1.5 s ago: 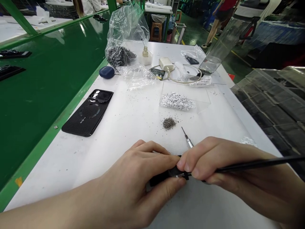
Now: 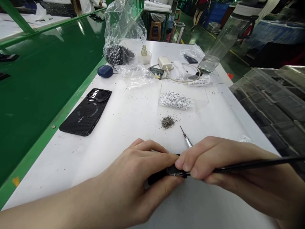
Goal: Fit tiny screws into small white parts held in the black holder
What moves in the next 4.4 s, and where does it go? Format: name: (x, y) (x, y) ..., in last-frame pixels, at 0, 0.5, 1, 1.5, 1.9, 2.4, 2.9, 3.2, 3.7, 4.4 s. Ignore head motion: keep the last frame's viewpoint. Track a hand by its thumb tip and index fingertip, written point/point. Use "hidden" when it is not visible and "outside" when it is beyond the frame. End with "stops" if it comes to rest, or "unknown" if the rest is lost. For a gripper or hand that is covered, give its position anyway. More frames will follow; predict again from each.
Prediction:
black tweezers: (248, 165) (247, 164) (250, 172) (250, 163) (249, 171) (251, 169) (217, 123) (217, 126) stops
left hand: (178, 178)/(188, 181) (179, 177)/(188, 177) (178, 179)/(189, 179) (178, 178)/(183, 184) (178, 178)/(192, 183) (179, 178)/(191, 182) (173, 175)/(194, 171) (175, 177)/(201, 167) (176, 177)/(190, 170) (177, 177)/(191, 172)
right hand: (194, 181)/(192, 182) (195, 180)/(191, 183) (196, 186)/(190, 189) (195, 182)/(192, 187) (195, 188)/(189, 193) (196, 184)/(191, 189) (184, 126)/(181, 123) (183, 127)/(178, 126) stops

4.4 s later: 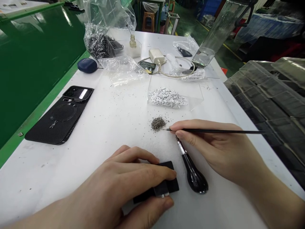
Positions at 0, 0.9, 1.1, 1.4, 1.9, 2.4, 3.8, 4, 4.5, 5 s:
left hand: (167, 194)/(183, 188) (166, 196)/(171, 207) (166, 194)/(174, 204) (166, 197)/(174, 207) (168, 198)/(170, 211) (167, 199)/(171, 207) (165, 197)/(167, 212) (167, 196)/(168, 209) (165, 196)/(170, 203) (167, 196)/(169, 207)
right hand: (176, 131)/(171, 130) (187, 219)/(186, 226) (187, 212)/outside (189, 209)/(185, 227) (198, 219)/(182, 218) (194, 220)/(181, 224) (188, 224)/(178, 221) outside/(181, 222) outside/(180, 222) (199, 228)/(186, 210)

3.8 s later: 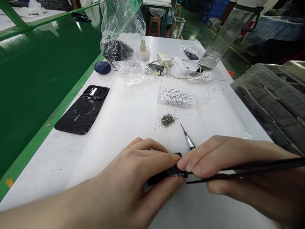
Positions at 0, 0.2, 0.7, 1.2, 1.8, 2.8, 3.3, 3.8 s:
black tweezers: (248, 172) (248, 172) (241, 175) (247, 176) (249, 170) (251, 173) (254, 178) (256, 169)
left hand: (178, 177)/(179, 190) (179, 176)/(180, 189) (178, 177)/(181, 184) (179, 177)/(180, 186) (178, 177)/(180, 186) (179, 177)/(183, 185) (178, 175)/(187, 179) (177, 177)/(183, 183)
right hand: (200, 192)/(194, 183) (199, 198)/(196, 183) (204, 206)/(195, 184) (209, 193)/(198, 180) (216, 183)/(201, 181) (210, 187)/(196, 187) (211, 194)/(199, 194) (203, 188)/(205, 192)

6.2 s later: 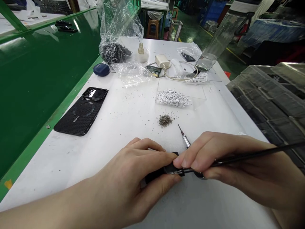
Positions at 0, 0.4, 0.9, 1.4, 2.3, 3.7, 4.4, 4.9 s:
black tweezers: (243, 157) (243, 160) (258, 159) (212, 153) (216, 160) stops
screwdriver with black bulb handle: (189, 146) (189, 146) (189, 146) (189, 146) (205, 172) (205, 163) stops
small black holder: (171, 169) (172, 169) (169, 167) (164, 166) (163, 171) (168, 172) (168, 168) (168, 168)
left hand: (176, 175)/(180, 184) (176, 175)/(181, 182) (176, 177)/(188, 176) (171, 175)/(185, 164) (177, 181)/(190, 192) (165, 170)/(186, 196) (181, 79)/(179, 70) (159, 152)/(180, 157)
right hand: (197, 182)/(191, 179) (193, 178)/(188, 179) (208, 186)/(202, 187) (217, 140)/(200, 150) (200, 164)/(203, 169) (200, 156)/(202, 166) (212, 117)/(211, 111) (244, 124)/(242, 122)

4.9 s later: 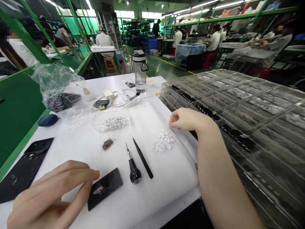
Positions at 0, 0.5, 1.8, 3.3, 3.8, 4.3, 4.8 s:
small black holder: (102, 188) hidden (104, 190) (111, 171) (103, 174) (109, 182) (107, 186)
small white part: hidden hidden hidden (95, 174) (99, 180) (103, 185) (106, 189)
right hand: (167, 126)/(168, 124) (165, 128)/(166, 124) (154, 132)/(155, 133) (106, 169)/(93, 180) (106, 174)/(93, 185) (111, 187)/(104, 184) (129, 148)/(130, 145)

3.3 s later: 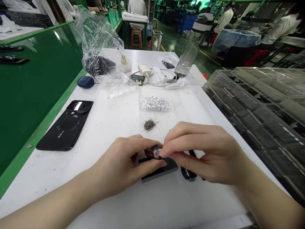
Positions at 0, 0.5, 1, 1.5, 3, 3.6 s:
black tweezers: (193, 155) (193, 155) (193, 155) (193, 155) (186, 120) (184, 125)
small black holder: (157, 152) (154, 153) (158, 164) (161, 168) (162, 173) (162, 172)
small white part: (160, 153) (160, 161) (161, 167) (165, 172) (164, 176) hidden
left hand: (161, 160)/(164, 154) (162, 164)/(167, 164) (166, 172)/(174, 172) (166, 173)/(183, 166) (169, 176)/(175, 171) (168, 176)/(179, 167)
right hand: (170, 150)/(163, 160) (166, 156)/(157, 165) (165, 171)/(168, 168) (178, 133)/(178, 129) (159, 127)/(158, 125) (159, 129)/(156, 127)

